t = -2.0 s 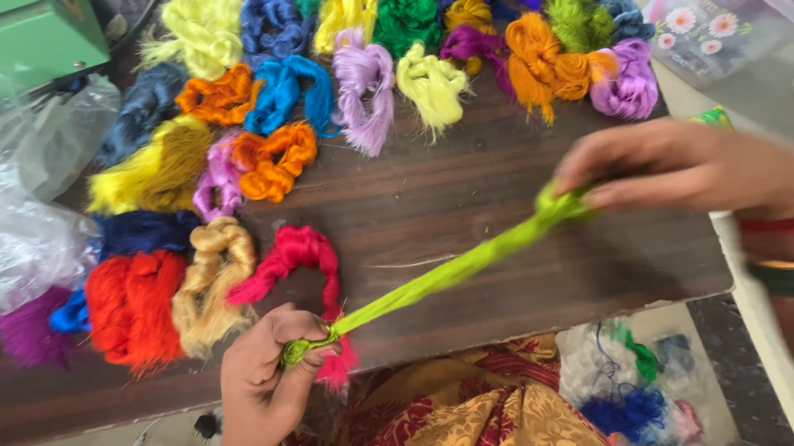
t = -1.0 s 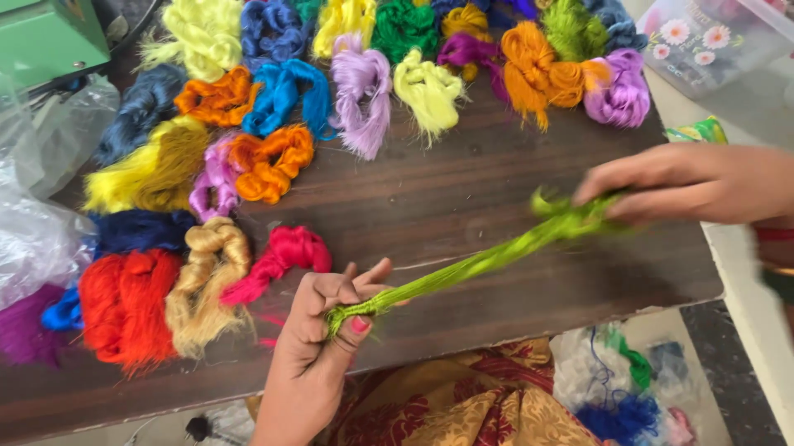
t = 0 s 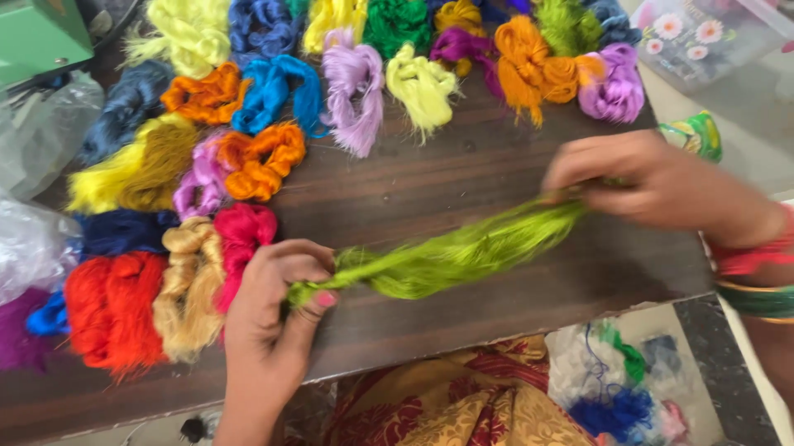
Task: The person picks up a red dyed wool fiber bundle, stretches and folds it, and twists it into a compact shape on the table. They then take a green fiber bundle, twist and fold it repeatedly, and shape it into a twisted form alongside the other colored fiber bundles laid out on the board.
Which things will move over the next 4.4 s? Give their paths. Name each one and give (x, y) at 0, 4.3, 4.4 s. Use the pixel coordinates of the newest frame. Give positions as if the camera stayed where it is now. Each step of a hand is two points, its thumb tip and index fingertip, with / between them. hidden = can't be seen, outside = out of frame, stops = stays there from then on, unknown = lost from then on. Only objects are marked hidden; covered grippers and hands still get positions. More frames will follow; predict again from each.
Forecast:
right hand: (587, 201)/(553, 200) (476, 214)/(467, 136) (565, 218)/(523, 200)

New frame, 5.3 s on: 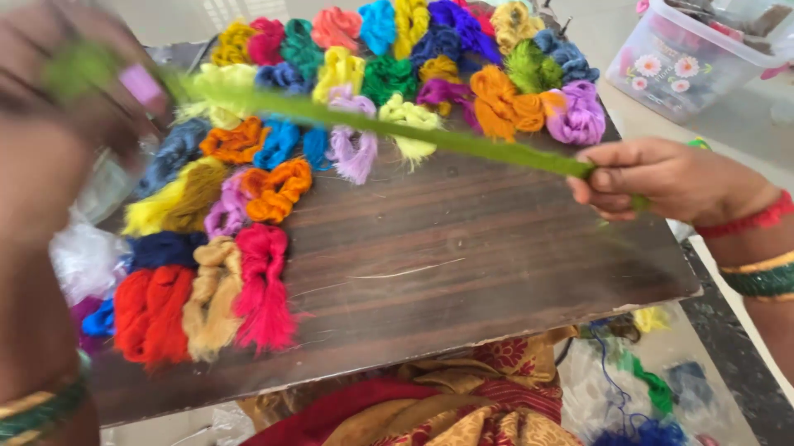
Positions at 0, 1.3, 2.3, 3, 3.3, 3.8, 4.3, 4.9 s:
olive green fiber bundle: (372, 126) (480, 256) (459, 203) (458, 201) (453, 207) (468, 187) (458, 193) (462, 193)
left hand: (128, 154)/(131, 131) (510, 218)/(530, 218) (471, 175)/(481, 184) (467, 170)/(453, 149) (471, 181)/(465, 134) (455, 192)/(460, 183) (459, 172)/(461, 167) (464, 179)/(471, 177)
right hand: (597, 178)/(584, 200) (535, 183)/(524, 175) (486, 179)/(484, 184) (492, 180)/(489, 156) (486, 184)/(462, 164) (485, 179)/(475, 164) (485, 170)/(465, 147) (489, 170)/(496, 151)

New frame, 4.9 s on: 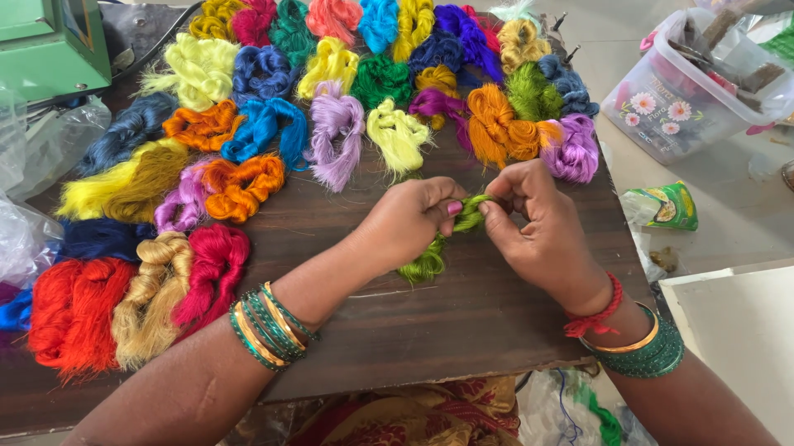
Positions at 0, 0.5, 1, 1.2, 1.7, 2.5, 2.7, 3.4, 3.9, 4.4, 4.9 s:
olive green fiber bundle: (453, 225) (441, 229) (445, 230) (457, 190) (452, 224) (423, 149) (414, 208) (451, 194) (446, 186) (433, 194) (441, 187)
left hand: (456, 209)/(464, 207) (454, 192)/(463, 201) (462, 194)/(457, 191) (451, 194)/(440, 194) (470, 215)/(462, 215) (398, 139)/(408, 183) (405, 133)/(428, 136) (465, 226)/(482, 221) (446, 197)/(457, 205) (433, 191)/(443, 180) (440, 179)/(447, 180)
right hand: (487, 207)/(498, 187) (486, 219)/(479, 192) (496, 203)/(488, 189) (558, 169)/(554, 160) (469, 230)/(470, 166) (576, 206)/(527, 171) (478, 298)/(448, 266) (469, 177)/(439, 161) (461, 199)/(433, 169) (462, 200)/(467, 177) (440, 207)/(457, 172)

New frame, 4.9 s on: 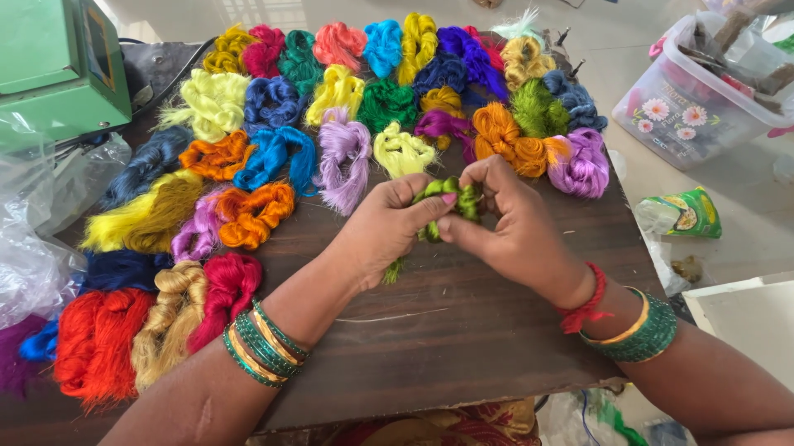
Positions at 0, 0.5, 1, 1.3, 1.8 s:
olive green fiber bundle: (444, 206) (458, 162) (443, 181) (396, 225) (432, 264)
left hand: (444, 198)/(450, 198) (405, 192)/(406, 172) (386, 145)/(402, 148) (359, 127)/(363, 135) (422, 194)/(487, 168)
right hand: (444, 224)/(459, 191) (542, 149)/(542, 140) (510, 218)/(511, 200) (454, 277)/(417, 275) (453, 247)/(433, 246)

